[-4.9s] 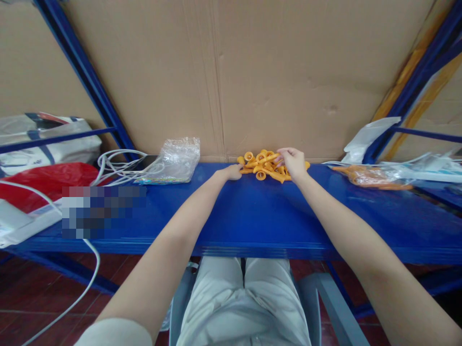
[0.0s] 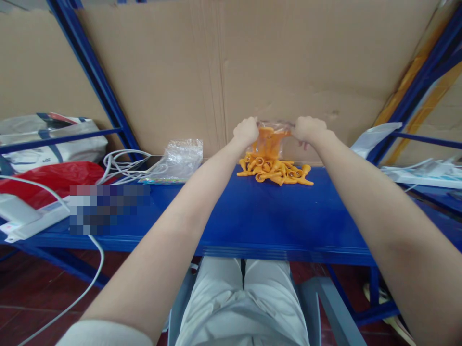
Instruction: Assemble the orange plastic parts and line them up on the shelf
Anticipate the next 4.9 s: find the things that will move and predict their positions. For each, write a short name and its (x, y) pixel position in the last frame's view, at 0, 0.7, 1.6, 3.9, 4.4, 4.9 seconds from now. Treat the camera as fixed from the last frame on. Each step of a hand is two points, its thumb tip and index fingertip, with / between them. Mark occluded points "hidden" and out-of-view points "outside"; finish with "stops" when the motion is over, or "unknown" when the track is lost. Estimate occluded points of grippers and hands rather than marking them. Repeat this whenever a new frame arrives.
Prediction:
clear plastic bag with colorful header: (272, 139) (267, 132) (253, 129) (181, 161) (183, 161) (179, 163)
left hand: (256, 130)/(258, 129) (256, 124)/(252, 126) (236, 121)/(241, 120) (181, 145)/(176, 148) (190, 161)/(179, 154) unknown
right hand: (278, 123)/(284, 128) (293, 99)/(284, 116) unknown

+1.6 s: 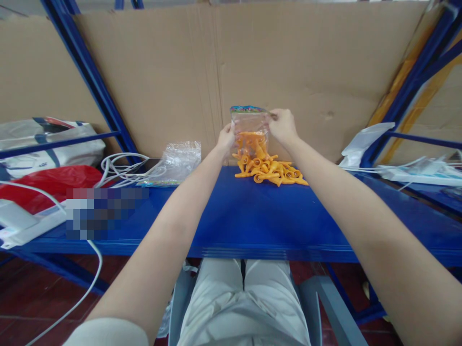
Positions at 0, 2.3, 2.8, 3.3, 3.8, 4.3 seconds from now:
clear plastic bag with colorful header: (250, 131) (180, 163) (182, 163) (178, 165) (173, 167) (173, 167)
left hand: (234, 123)/(238, 122) (179, 147)/(174, 150) (188, 163)/(177, 156) unknown

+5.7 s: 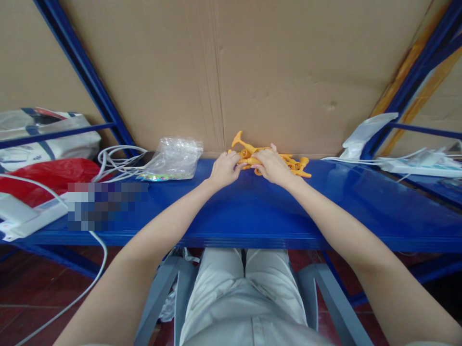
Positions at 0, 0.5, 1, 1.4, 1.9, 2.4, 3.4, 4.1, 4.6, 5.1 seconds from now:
orange T-handled corkscrew: hidden (243, 166) (232, 173) (234, 175) (233, 174) (233, 174) (231, 157) (225, 154) (208, 152) (213, 156)
orange plastic corkscrew sheath: hidden hidden (244, 168) (248, 167) (247, 166) (245, 167) (320, 149) (318, 163) (316, 158) (301, 155)
left hand: (244, 163)/(240, 164) (247, 164)/(239, 171) (245, 168)/(233, 175) (248, 166)/(236, 177) (247, 164)/(235, 176) (245, 165)/(235, 176) (241, 160)/(233, 164) (229, 158)/(226, 160) (212, 157)/(214, 156) (215, 162)/(217, 164)
right hand: (252, 164)/(248, 159) (252, 162)/(246, 162) (248, 165)/(242, 167) (252, 161)/(243, 162) (252, 161)/(243, 162) (249, 166)/(242, 164) (314, 150)/(315, 150) (316, 168)/(316, 166) (311, 163)/(315, 157) (298, 161)/(298, 160)

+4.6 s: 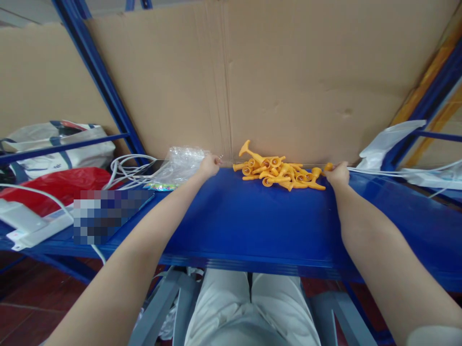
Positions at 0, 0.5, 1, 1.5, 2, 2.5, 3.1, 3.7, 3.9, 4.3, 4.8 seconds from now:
orange plastic corkscrew sheath: (329, 168) (312, 165) stops
orange T-handled corkscrew: (315, 185) (315, 185) (315, 185) (315, 185) (315, 185) (315, 185) (315, 185) (315, 185) (315, 187) (310, 150) (257, 124)
orange plastic corkscrew sheath: hidden hidden hidden hidden hidden hidden hidden (312, 173) (313, 174) (313, 127) (270, 112)
left hand: (219, 166)/(221, 166) (222, 171)/(224, 173) (228, 176)/(226, 172) (221, 173)/(218, 170) (215, 172)/(216, 170) (217, 170)/(216, 169) (217, 170)/(215, 169) (222, 168)/(220, 168) (231, 165)/(231, 164) (272, 146)/(275, 137) (265, 124)/(261, 123)
right hand: (324, 173)/(329, 166) (309, 170)/(309, 169) (311, 171)/(309, 171) (312, 170)/(311, 171) (312, 170)/(310, 171) (321, 163)/(317, 162) (312, 164)/(309, 165) (306, 170)/(307, 173) (309, 167)/(312, 169) (307, 119)/(315, 118) (271, 97)/(284, 103)

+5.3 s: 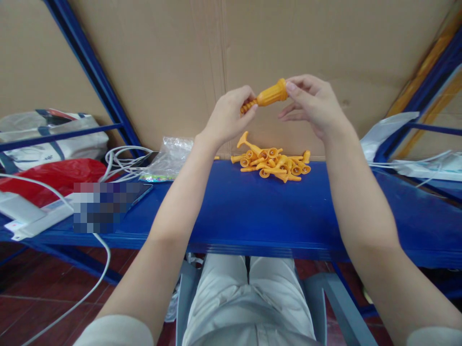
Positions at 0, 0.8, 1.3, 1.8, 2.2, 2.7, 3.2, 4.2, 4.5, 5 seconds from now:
orange T-handled corkscrew: (246, 108) (247, 119) (243, 134) (247, 145) (242, 149) (242, 148) (242, 149) (243, 149) (243, 149) (244, 144)
orange plastic corkscrew sheath: (273, 94) (271, 111) (267, 126) (267, 144) (269, 143) (268, 144) (267, 145) (268, 145) (268, 146) (274, 141)
left hand: (256, 106)/(255, 107) (258, 120)/(252, 124) (251, 134)/(250, 138) (253, 148)/(252, 151) (256, 146)/(252, 152) (260, 146)/(247, 151) (259, 148)/(254, 154) (259, 148)/(252, 155) (259, 149)/(255, 155) (256, 144)/(252, 150)
right hand: (277, 85)/(281, 87) (274, 115)/(274, 105) (266, 136)/(265, 123) (259, 150)/(256, 147) (260, 150)/(258, 145) (262, 153)/(256, 143) (261, 153)/(257, 149) (262, 154)/(256, 146) (260, 154)/(258, 153) (269, 149)/(267, 143)

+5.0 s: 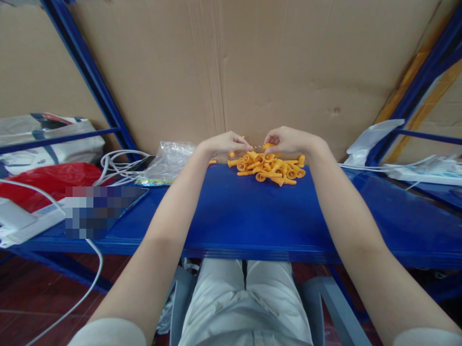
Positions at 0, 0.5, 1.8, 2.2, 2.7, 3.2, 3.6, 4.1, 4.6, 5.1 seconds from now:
orange T-handled corkscrew: (240, 149) (239, 144) (229, 147) (219, 150) (218, 156) (218, 161) stops
orange plastic corkscrew sheath: (269, 146) (315, 149) (310, 162) (309, 161) (309, 161) (309, 161) (309, 161) hidden hidden hidden
orange corkscrew with sheath: hidden hidden hidden hidden hidden hidden (291, 163) (291, 163) (277, 157) (258, 148)
left hand: (252, 149)/(248, 155) (251, 154)/(251, 157) (226, 154)/(233, 152) (219, 153)/(222, 151) (216, 166)/(218, 161) (215, 169)/(219, 167) (214, 169)/(218, 167) (214, 168)/(220, 165) (218, 157)/(224, 155) (257, 150)/(261, 144)
right hand: (264, 153)/(263, 148) (307, 149)/(309, 148) (309, 170)/(304, 168) (307, 171)/(304, 168) (307, 171)/(303, 167) (306, 171)/(303, 168) (307, 170)/(304, 167) (300, 160)/(299, 164) unknown

